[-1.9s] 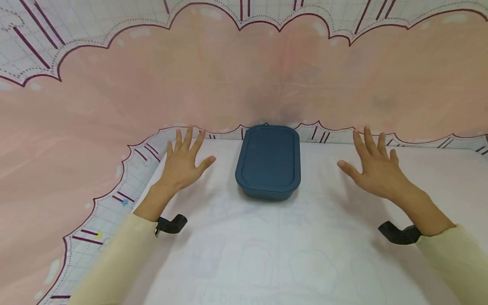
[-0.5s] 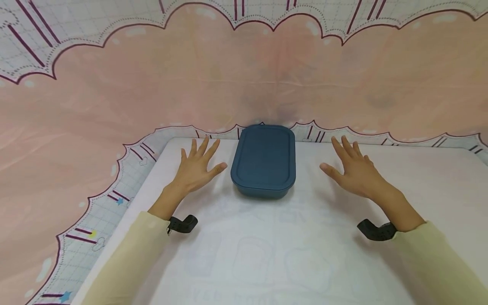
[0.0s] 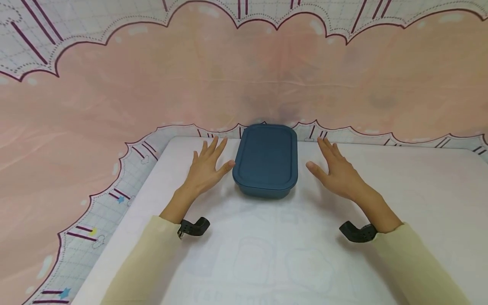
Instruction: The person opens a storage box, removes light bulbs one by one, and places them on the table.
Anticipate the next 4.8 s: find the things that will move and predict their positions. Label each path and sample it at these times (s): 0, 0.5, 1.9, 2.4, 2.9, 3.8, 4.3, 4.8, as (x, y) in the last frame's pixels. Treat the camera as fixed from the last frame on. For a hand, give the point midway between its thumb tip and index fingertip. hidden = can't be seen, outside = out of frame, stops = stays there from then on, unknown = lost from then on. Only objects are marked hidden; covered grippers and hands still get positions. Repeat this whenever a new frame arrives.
dark blue box lid: (266, 157) (266, 157) (267, 153) (261, 141) (239, 139) (201, 144) (189, 150) (189, 162)
left hand: (225, 150) (227, 153) (236, 157) (229, 149) (205, 147) (163, 154) (151, 157) (154, 168)
right hand: (309, 151) (295, 153) (287, 158) (284, 147) (266, 143) (221, 148) (207, 156) (206, 166)

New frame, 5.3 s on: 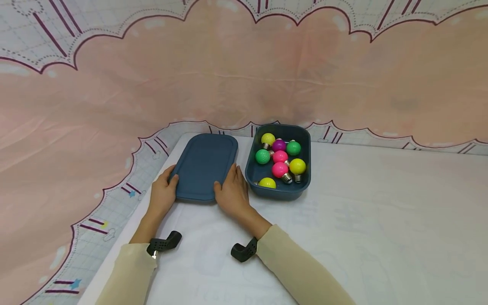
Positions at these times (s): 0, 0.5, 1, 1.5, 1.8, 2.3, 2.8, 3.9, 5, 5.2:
pink light bulb: (281, 171) (281, 171) (281, 171) (281, 171) (281, 171) (281, 171) (281, 171) (276, 173) (284, 160) (291, 153)
left hand: (170, 169) (172, 172) (175, 173) (175, 172) (177, 165) (217, 151) (249, 156) (250, 160) stops

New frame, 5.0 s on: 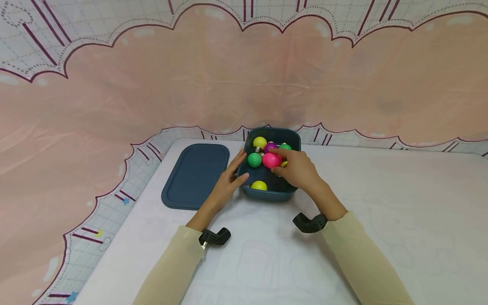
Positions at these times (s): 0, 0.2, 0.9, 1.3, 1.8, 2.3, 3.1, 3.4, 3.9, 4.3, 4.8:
pink light bulb: (274, 162) (280, 155) (305, 141) (320, 141) (322, 151) (321, 155) stops
right hand: (266, 161) (272, 153) (299, 138) (314, 138) (318, 147) (317, 152) (319, 152) (321, 150) (319, 131) (293, 135) (264, 159)

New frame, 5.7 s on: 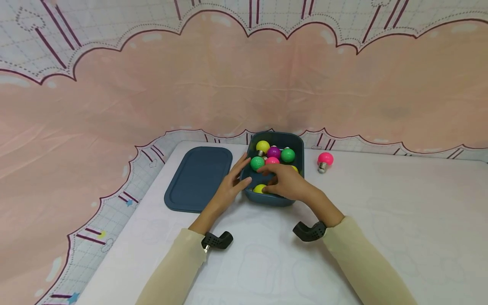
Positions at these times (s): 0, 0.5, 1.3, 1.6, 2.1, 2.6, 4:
yellow light bulb: (259, 189) (259, 184) (260, 185) (262, 176) (275, 161) (296, 147) (339, 144)
right hand: (255, 181) (254, 182) (253, 184) (255, 177) (267, 162) (289, 145) (335, 136)

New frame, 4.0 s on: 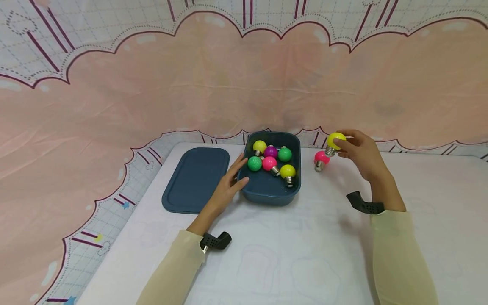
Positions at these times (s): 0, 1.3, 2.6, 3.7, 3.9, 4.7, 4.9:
yellow light bulb: (335, 142) (341, 162) stops
right hand: (330, 134) (334, 155) (335, 153) (331, 128) (314, 130) (272, 154) (269, 158)

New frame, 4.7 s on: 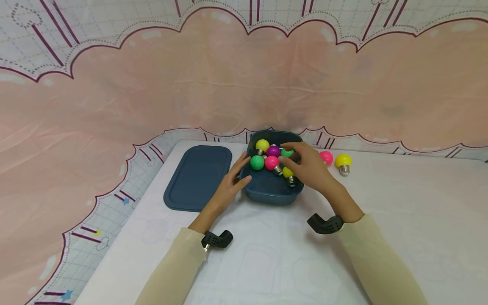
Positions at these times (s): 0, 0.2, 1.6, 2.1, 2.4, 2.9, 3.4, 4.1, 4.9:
yellow light bulb: (289, 174) (289, 174) (285, 175) (284, 177) (283, 173) (288, 161) (314, 154) (348, 151) (365, 160)
right hand: (275, 153) (272, 157) (276, 170) (276, 176) (274, 173) (279, 159) (307, 152) (341, 148) (357, 156)

